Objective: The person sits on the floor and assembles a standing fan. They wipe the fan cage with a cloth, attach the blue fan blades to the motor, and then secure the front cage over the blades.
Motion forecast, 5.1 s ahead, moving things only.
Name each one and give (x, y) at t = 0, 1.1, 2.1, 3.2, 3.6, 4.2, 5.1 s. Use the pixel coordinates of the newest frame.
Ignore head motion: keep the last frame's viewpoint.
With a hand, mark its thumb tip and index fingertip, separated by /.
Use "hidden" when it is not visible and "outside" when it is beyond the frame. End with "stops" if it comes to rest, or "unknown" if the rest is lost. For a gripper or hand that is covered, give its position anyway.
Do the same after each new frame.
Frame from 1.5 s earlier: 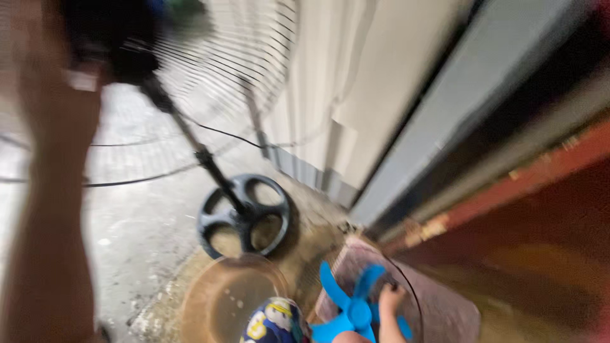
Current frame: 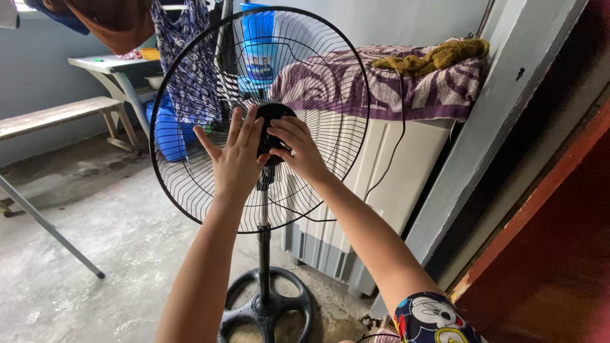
right hand: (269, 154)/(270, 129) (263, 158)/(288, 126) (277, 158)/(277, 120) (270, 160)/(284, 129) (271, 158)/(277, 127) (282, 175)/(298, 173) (277, 163)/(268, 134)

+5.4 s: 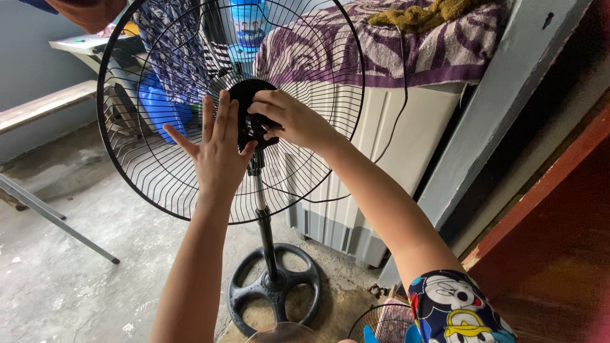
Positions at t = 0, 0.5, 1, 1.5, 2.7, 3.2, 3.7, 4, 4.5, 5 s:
left hand: (254, 145)/(234, 102) (257, 144)/(236, 103) (257, 148)/(239, 104) (256, 148)/(238, 105) (256, 147)/(237, 105) (236, 168)/(219, 139) (210, 214)/(164, 200) (210, 216)/(169, 196) (211, 218)/(169, 197) (215, 219)/(172, 199)
right hand: (264, 142)/(249, 113) (250, 142)/(256, 105) (275, 128)/(279, 123) (282, 127)/(278, 110) (291, 148)/(289, 138) (259, 140)/(241, 123) (247, 140)/(261, 110) (269, 130)/(246, 119) (271, 141)/(245, 121) (251, 135)/(269, 118)

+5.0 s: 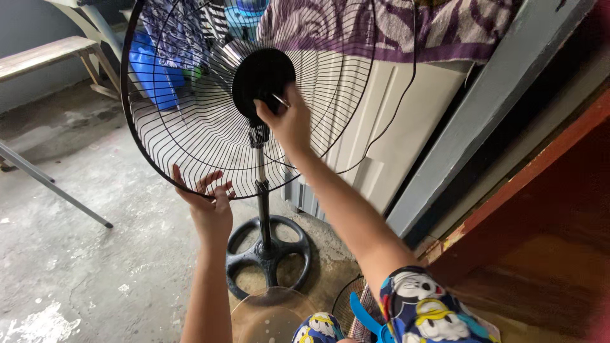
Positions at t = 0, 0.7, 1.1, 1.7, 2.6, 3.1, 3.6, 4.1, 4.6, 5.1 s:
black wire rear fan guard: (250, 69) (257, 75) (251, 71) (249, 73) (252, 76) (255, 77) (261, 112) stops
black guard locking nut: (271, 95) (277, 96) (275, 95) (274, 95) (277, 97) (276, 100) (292, 104) stops
left hand: (218, 190)/(175, 167) (222, 194)/(183, 169) (222, 192)/(181, 169) (222, 193)/(178, 171) (222, 197)/(181, 173) (226, 198)/(181, 178) (228, 260)/(174, 247) (245, 282)/(200, 264) (262, 274)/(221, 254) (336, 253)/(353, 253)
right hand: (257, 104)/(276, 87) (292, 91)/(272, 80) (278, 105)/(278, 80) (265, 108)/(284, 82) (264, 117)/(263, 82) (261, 117)/(263, 85) (293, 121)/(313, 121) (285, 107)/(296, 125) (392, 198)/(360, 192) (392, 333)/(406, 320)

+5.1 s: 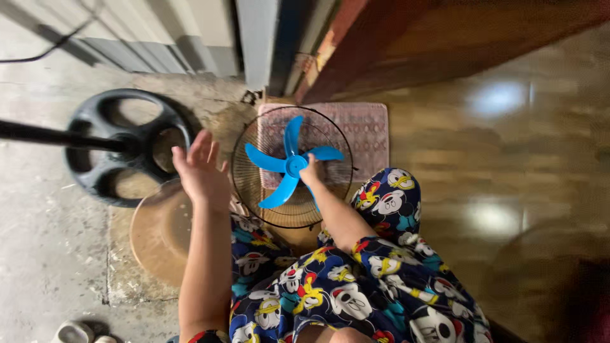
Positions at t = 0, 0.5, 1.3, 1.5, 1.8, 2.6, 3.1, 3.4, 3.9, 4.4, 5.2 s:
blue five-blade fan propeller: (295, 166) (295, 168) (285, 163) (252, 150) (132, 148) outside hidden hidden hidden hidden outside
left hand: (178, 153)/(203, 136) (258, 161)/(227, 127) (175, 176)/(165, 157) (173, 199)/(155, 164) (156, 195)/(121, 151) outside outside outside unknown
right hand: (299, 165)/(308, 147) (300, 175)/(281, 160) (285, 182)/(290, 143) (250, 178)/(261, 123) (130, 202)/(143, 108) outside unknown

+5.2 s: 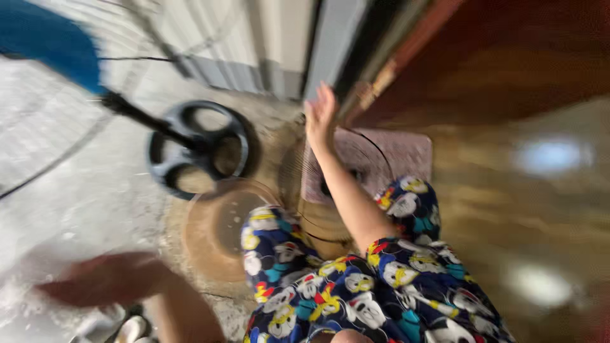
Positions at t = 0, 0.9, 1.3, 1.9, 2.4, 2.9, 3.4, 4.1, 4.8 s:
blue five-blade fan propeller: (43, 46) (43, 46) (43, 46) (43, 46) (43, 46) outside outside outside outside
small black blade cap: hidden (359, 182) (356, 185) (295, 161) (57, 87) outside outside outside outside
left hand: (142, 185)/(89, 162) (315, 163)/(297, 148) (313, 163)/(295, 147) (298, 165)/(300, 156) (1, 168)/outside outside outside outside outside
right hand: (307, 102)/(326, 84) (352, 180)/(362, 172) (353, 185)/(357, 173) (300, 172)/(295, 150) (78, 114)/(42, 63) outside outside outside outside

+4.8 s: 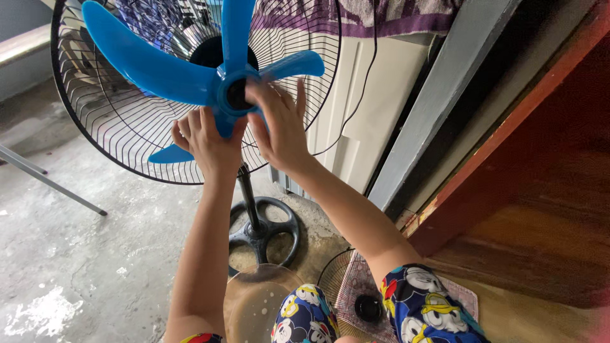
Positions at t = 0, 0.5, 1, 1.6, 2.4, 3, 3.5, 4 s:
blue five-blade fan propeller: (235, 91) (237, 90) (240, 91) (241, 87) (237, 89) (243, 90) (247, 91) (253, 96)
small black blade cap: (240, 94) (241, 94) (245, 93) (246, 91) (240, 93) (249, 93) (252, 93) (260, 99)
left hand: (245, 117)/(210, 100) (237, 116)/(211, 98) (252, 118)/(215, 100) (236, 110)/(221, 97) (244, 113)/(234, 92) (247, 114)/(236, 87) (250, 114)/(237, 87) (252, 119)/(233, 81)
right hand: (245, 126)/(238, 111) (241, 135)/(238, 129) (234, 97)/(264, 111) (239, 100)/(265, 108) (247, 103)/(266, 98) (242, 108)/(240, 88) (245, 99)/(263, 117) (263, 109)/(273, 95)

